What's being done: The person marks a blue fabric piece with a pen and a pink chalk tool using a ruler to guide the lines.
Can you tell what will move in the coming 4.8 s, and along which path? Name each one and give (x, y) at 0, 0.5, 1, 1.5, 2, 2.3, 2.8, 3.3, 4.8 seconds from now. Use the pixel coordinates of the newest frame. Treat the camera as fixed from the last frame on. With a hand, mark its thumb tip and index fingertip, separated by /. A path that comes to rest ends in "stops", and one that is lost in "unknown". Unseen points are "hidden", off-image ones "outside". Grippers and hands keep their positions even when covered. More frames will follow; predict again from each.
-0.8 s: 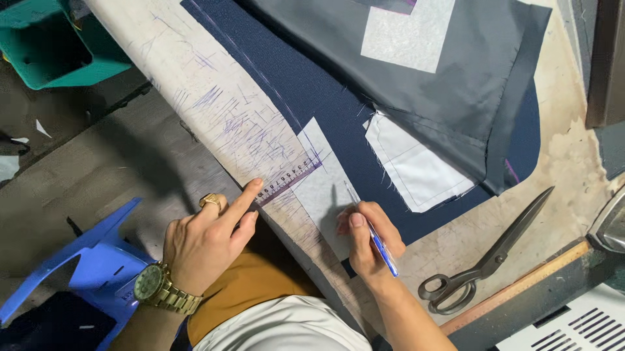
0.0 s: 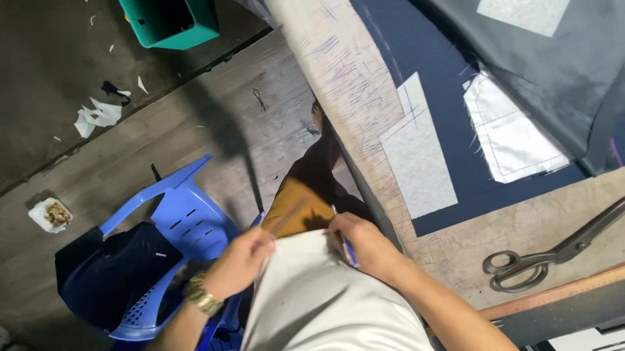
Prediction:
clear purple ruler: (281, 218) (278, 189) (274, 152) (369, 135) (370, 134) (371, 134) (373, 133) stops
blue ballpoint pen: (348, 248) (364, 243) (384, 237) (390, 263) (441, 211) (439, 206) (448, 196) (443, 181) (413, 168)
left hand: (271, 246)/(266, 252) (243, 306)/(236, 315) (269, 189)/(262, 159) (350, 156)/(355, 127) (350, 152)/(355, 125) (351, 150)/(356, 124) (351, 149)/(357, 122) (351, 148)/(357, 122) (353, 147)/(363, 121)
right hand: (338, 242)/(336, 242) (345, 283)/(362, 316) (374, 223)/(371, 224) (379, 254)/(385, 260) (422, 208)/(433, 185) (425, 191)/(427, 185) (429, 181)/(430, 169) (424, 164)/(421, 163) (399, 149)/(396, 151)

